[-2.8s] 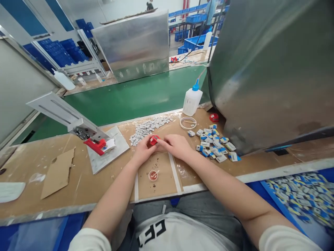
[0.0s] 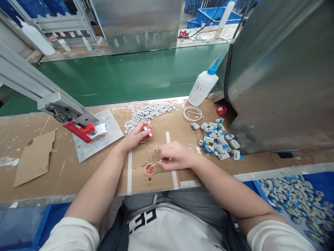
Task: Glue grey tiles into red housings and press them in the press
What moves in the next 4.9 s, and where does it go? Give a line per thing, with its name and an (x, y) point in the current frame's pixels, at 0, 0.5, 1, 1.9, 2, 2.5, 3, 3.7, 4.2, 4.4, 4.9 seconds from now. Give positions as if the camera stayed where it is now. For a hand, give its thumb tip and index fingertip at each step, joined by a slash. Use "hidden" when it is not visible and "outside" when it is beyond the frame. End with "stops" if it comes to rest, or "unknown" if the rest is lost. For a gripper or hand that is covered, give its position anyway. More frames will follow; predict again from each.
red plastic housing: (149, 130) (143, 126) (145, 126) (149, 128) (149, 128) (148, 128) stops
small grey tile: hidden (157, 114) (150, 125) (153, 125) (153, 124) (150, 125) (150, 127) hidden hidden hidden hidden
left hand: (151, 130)/(151, 129) (142, 119)/(147, 125) unknown
right hand: (158, 161)/(163, 163) (157, 116)/(158, 115) (152, 124)/(152, 125) (152, 126)/(153, 124) (152, 125)/(154, 123) (152, 127)/(149, 128) (150, 128)/(151, 129) (151, 131)/(153, 133) (151, 135)/(155, 139) stops

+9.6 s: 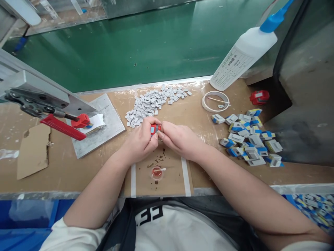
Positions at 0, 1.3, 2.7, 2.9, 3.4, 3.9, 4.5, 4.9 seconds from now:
left hand: (156, 134)/(159, 125) (154, 116)/(155, 129) (159, 129)/(161, 123) (160, 131)/(163, 122) (162, 131)/(162, 126) (162, 130)/(162, 125) (162, 133)/(161, 128) (162, 134)/(163, 126)
right hand: (158, 135)/(162, 138) (154, 137)/(151, 127) (160, 133)/(152, 118) (160, 134)/(151, 117) (160, 135)/(151, 119) (163, 134)/(152, 115) stops

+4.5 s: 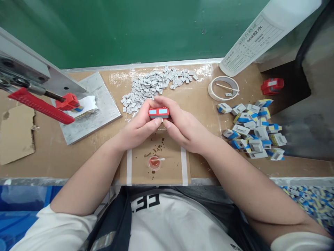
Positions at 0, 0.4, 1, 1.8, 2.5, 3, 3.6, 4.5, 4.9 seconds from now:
red plastic housing: (159, 113) (160, 114) (158, 112) (156, 115) (156, 114) (147, 104) (144, 104) (160, 117) (162, 121)
thin glue applicator stick: (158, 160) (158, 160) (158, 160) (158, 160) (158, 160) (158, 160) (157, 160) (156, 160) (176, 117)
left hand: (163, 119)/(161, 114) (163, 120)/(163, 112) (163, 120)/(163, 104) (164, 121)/(163, 110) (164, 120)/(168, 104) (151, 98)/(158, 103) (142, 90)/(151, 92) (169, 132)/(164, 111) (171, 136)/(166, 116)
right hand: (163, 123)/(151, 99) (161, 123)/(151, 99) (164, 121)/(153, 91) (162, 124)/(150, 93) (163, 123)/(157, 88) (165, 122)/(164, 106) (148, 166)/(161, 158) (156, 158)/(173, 161) (182, 110)/(193, 125)

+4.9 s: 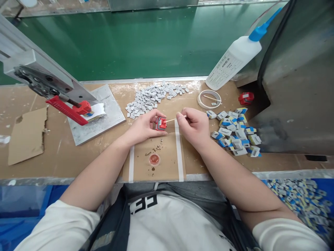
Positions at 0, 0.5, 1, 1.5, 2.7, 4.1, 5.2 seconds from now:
red plastic housing: (161, 123) (161, 124) (162, 124) (162, 123) (162, 124) (153, 115) (152, 117)
thin glue applicator stick: (173, 119) (170, 124) (171, 120) (170, 124) (172, 120) (158, 155) (158, 155)
white, blue and yellow plastic part: hidden hidden hidden hidden hidden (183, 115) (158, 113)
left hand: (169, 135)/(164, 120) (170, 135)/(165, 122) (169, 135)/(164, 122) (169, 134)/(164, 120) (170, 135)/(164, 121) (164, 124)/(159, 110) (160, 124)/(155, 114)
right hand: (177, 114)/(186, 125) (172, 119)/(182, 127) (175, 114)/(187, 124) (175, 119)/(186, 127) (176, 116)/(187, 125) (179, 116)/(180, 111) (157, 119)/(154, 108)

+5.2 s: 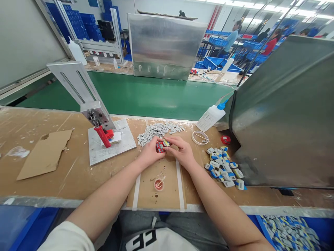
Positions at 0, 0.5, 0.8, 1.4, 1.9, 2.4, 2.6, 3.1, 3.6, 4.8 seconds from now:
red plastic housing: (160, 146) (159, 146) (160, 144) (161, 144) (162, 142) (116, 166) (105, 162) (113, 165) (112, 166) hidden
red plastic housing: (110, 134) (110, 134) (110, 134) (110, 134) (110, 134) (110, 134) (110, 134) (110, 134) (110, 134) (98, 143)
white, blue and yellow plastic part: (165, 144) (161, 145) (163, 145) (164, 149) (162, 146) (118, 171) (109, 166) (116, 169) (116, 170) hidden
red press lever: (103, 137) (103, 137) (103, 137) (103, 137) (103, 137) (104, 140) (104, 139) (104, 136) (90, 89) (90, 89)
left hand: (166, 152)/(162, 145) (163, 152)/(164, 142) (166, 145)/(164, 143) (168, 152)/(164, 139) (165, 151)/(164, 139) (123, 174)/(119, 160) (116, 172)/(112, 156) (121, 173)/(116, 162) (120, 173)/(116, 165) (82, 159)/(98, 140)
right hand: (164, 148)/(163, 140) (165, 148)/(159, 140) (168, 147)/(165, 136) (169, 152)/(168, 137) (165, 147)/(162, 137) (100, 140)/(104, 141) (91, 138)/(98, 144) (89, 125)/(89, 142) (104, 133)/(108, 124) (106, 142)/(110, 140)

